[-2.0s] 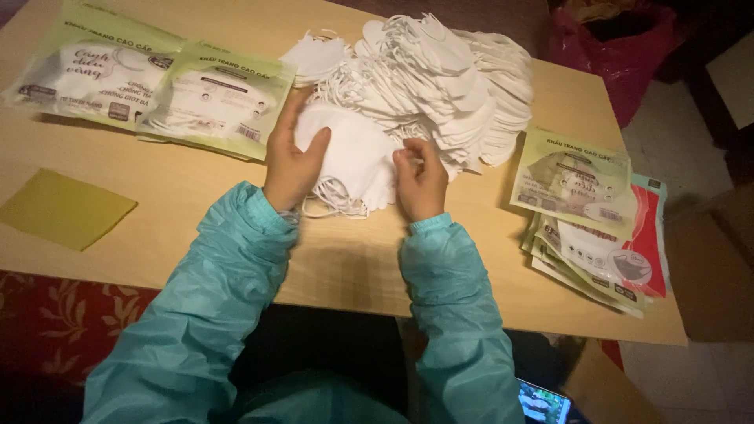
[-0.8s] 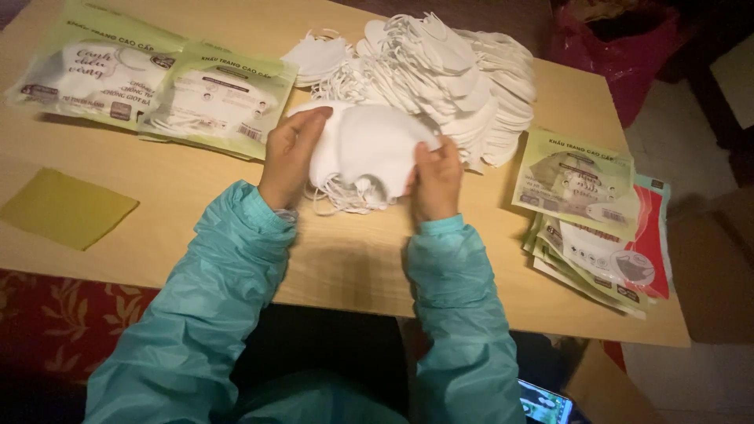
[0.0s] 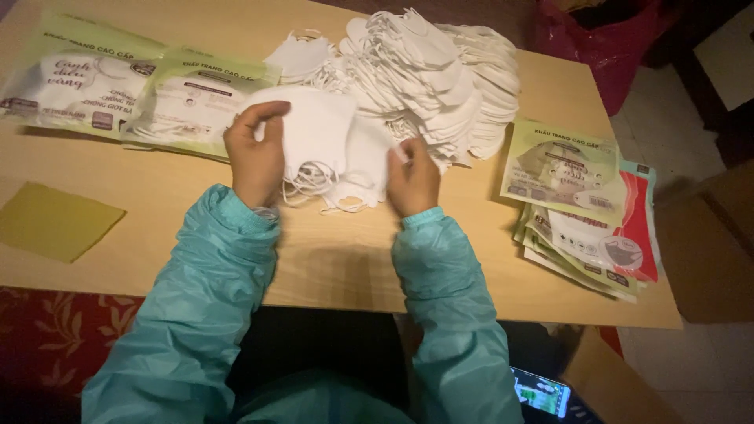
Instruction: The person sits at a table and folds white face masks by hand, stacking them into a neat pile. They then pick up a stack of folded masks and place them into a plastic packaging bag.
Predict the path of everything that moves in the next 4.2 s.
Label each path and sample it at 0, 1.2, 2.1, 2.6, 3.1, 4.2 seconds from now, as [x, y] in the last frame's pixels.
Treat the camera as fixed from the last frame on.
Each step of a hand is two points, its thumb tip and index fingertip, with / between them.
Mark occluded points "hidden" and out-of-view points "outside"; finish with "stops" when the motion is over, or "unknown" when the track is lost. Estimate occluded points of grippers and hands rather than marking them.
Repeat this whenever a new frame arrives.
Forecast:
stack of folded white masks: [306, 132] [301, 129] [312, 140] [315, 137] [297, 127] [275, 138]
left hand: [275, 119]/[286, 104] [273, 121]/[286, 108] [287, 127]/[295, 110] [285, 123]/[288, 106] [265, 115]/[270, 101] [268, 136]/[314, 130]
right hand: [392, 153]/[399, 150] [378, 165]/[385, 151] [409, 137]/[410, 138] [372, 152]/[379, 135] [392, 145]/[396, 139] [313, 156]/[306, 124]

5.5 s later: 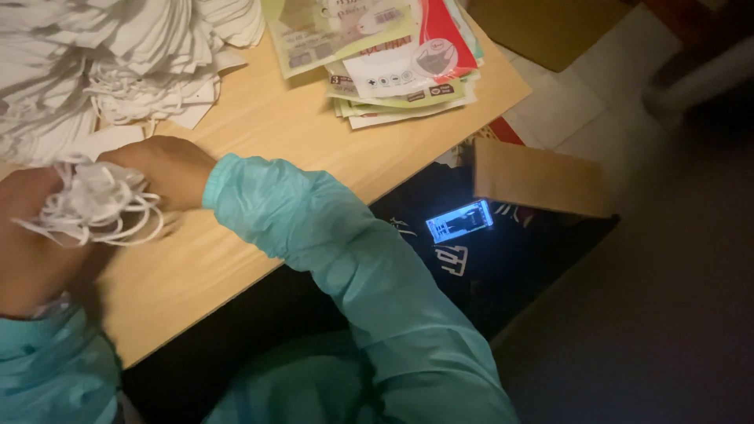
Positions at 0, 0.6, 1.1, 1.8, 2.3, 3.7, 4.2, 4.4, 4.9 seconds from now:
stack of folded white masks: [97, 198] [58, 161] [35, 171] [41, 173] [45, 168] [65, 174] stops
left hand: [137, 200]/[99, 210] [27, 155]/[65, 131] outside/[54, 131] [8, 166]/[35, 131] [14, 163]/[41, 130] [35, 167]/[46, 134] [31, 164]/[48, 129] [22, 169]/[60, 133] [31, 162]/[32, 127]
right hand: [113, 204]/[114, 189] [93, 144]/[81, 131] [86, 161]/[70, 139] [114, 160]/[85, 132] [105, 157]/[96, 142] [107, 141]/[89, 121] [107, 143]/[93, 123] [102, 153]/[88, 87] [108, 147]/[90, 116]

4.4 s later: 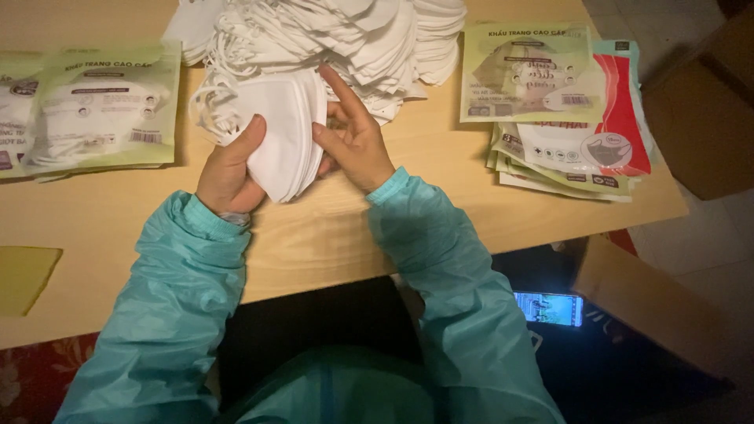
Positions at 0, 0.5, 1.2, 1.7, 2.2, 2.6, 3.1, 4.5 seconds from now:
stack of folded white masks: [280, 133] [280, 133] [279, 133] [280, 133] [281, 135] [288, 132] [306, 134] [311, 133]
green plastic mask bag: [528, 73] [528, 73] [528, 73] [528, 73] [528, 73] [528, 73] [528, 73] [384, 11]
left hand: [260, 119]/[284, 101] [268, 117]/[275, 91] [276, 119]/[285, 94] [278, 119]/[286, 91] [275, 119]/[284, 93] [272, 120]/[265, 89] [308, 147]/[298, 125] [237, 70]/[212, 58]
right hand: [313, 127]/[323, 75] [317, 124]/[313, 96] [312, 129]/[309, 100] [310, 130]/[306, 106] [317, 121]/[314, 84] [315, 129]/[334, 69] [328, 143]/[330, 110] [318, 135]/[312, 110]

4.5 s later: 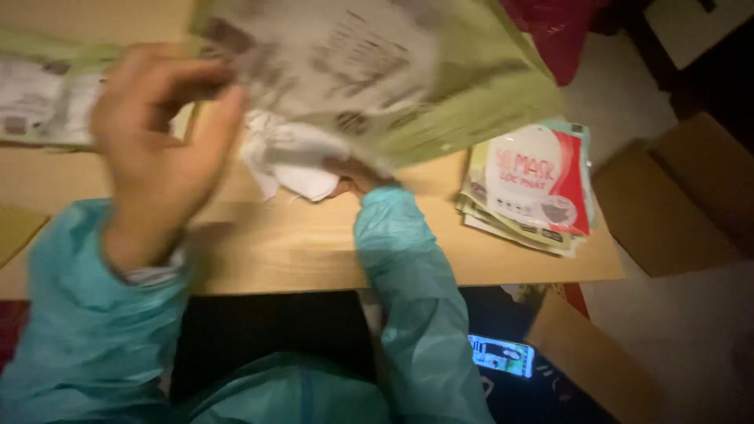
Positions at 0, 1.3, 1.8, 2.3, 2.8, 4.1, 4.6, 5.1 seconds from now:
stack of folded white masks: [300, 155] [317, 143] [251, 277] [247, 303] [250, 301] [267, 256] stops
green plastic mask bag: [371, 71] [155, 201] [158, 206] [175, 217] [181, 208] [146, 212] [164, 203] [172, 216]
left hand: [248, 90]/[231, 78] [206, 235]/[208, 208] [213, 245]/[219, 233] [214, 262]/[213, 243] [195, 256]/[196, 231] [224, 257]/[236, 242] [201, 241]/[206, 231] [204, 246]/[205, 233]
right hand: [306, 158]/[306, 136] [327, 160]/[331, 137] [266, 262]/[246, 241] [253, 287]/[232, 284] [261, 283]/[236, 272] [239, 253]/[261, 237] [254, 248]/[268, 215] [247, 247]/[281, 214]

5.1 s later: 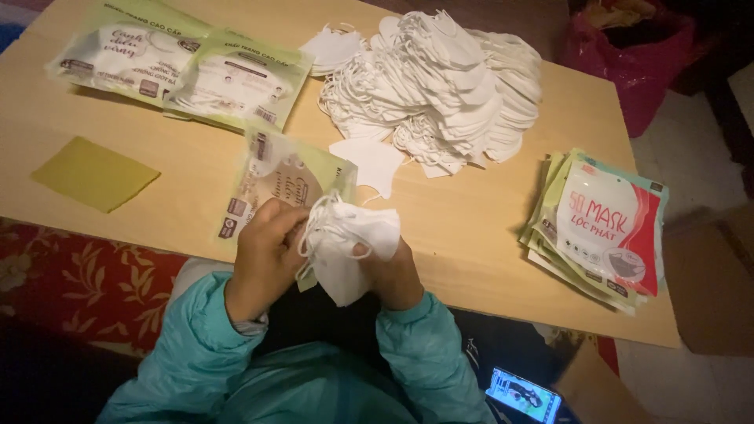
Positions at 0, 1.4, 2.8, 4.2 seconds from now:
stack of folded white masks: [350, 245] [310, 213] hidden [222, 158]
green plastic mask bag: [289, 194] [314, 202] [326, 243] [229, 121]
left hand: [312, 226]/[315, 215] [344, 274]/[356, 261] [255, 250]/[263, 236] [182, 173]/[182, 158]
right hand: [344, 235]/[368, 210] [333, 245]/[341, 228] [402, 282]/[433, 255] [398, 235]/[390, 219]

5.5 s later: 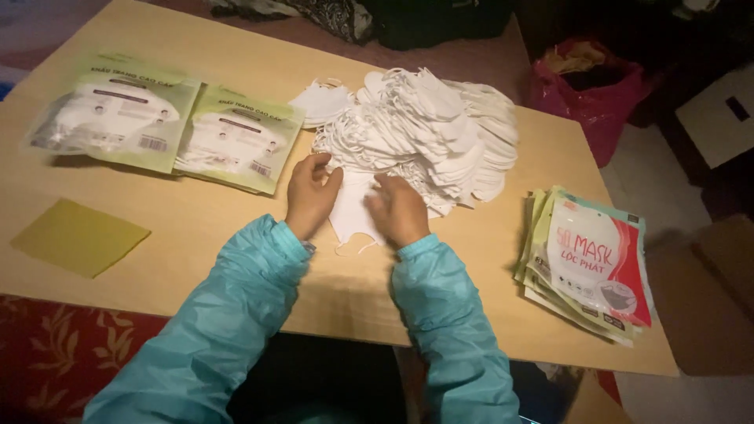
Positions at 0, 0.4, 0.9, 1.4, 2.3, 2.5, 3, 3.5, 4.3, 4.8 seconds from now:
fanned bunch of white masks: [426, 104] [426, 104] [406, 110] [396, 173] [396, 175] [395, 175] [396, 176] [393, 176] [388, 183] [389, 184]
left hand: [339, 172]/[327, 158] [346, 190]/[334, 169] [339, 180]/[332, 169] [350, 173]/[341, 156] [367, 190]/[364, 179] [362, 188]/[361, 184] [368, 187]/[366, 178] [361, 185]/[363, 178] [370, 196]/[373, 172] [376, 204]/[384, 183]
right hand: [370, 198]/[376, 177] [408, 124]/[444, 75] [437, 160]/[432, 118] [396, 198]/[401, 179] [388, 207]/[403, 196] [391, 206]/[408, 191] [397, 202]/[402, 199] [393, 205]/[407, 190] [398, 203]/[388, 204] [393, 209]/[390, 204]

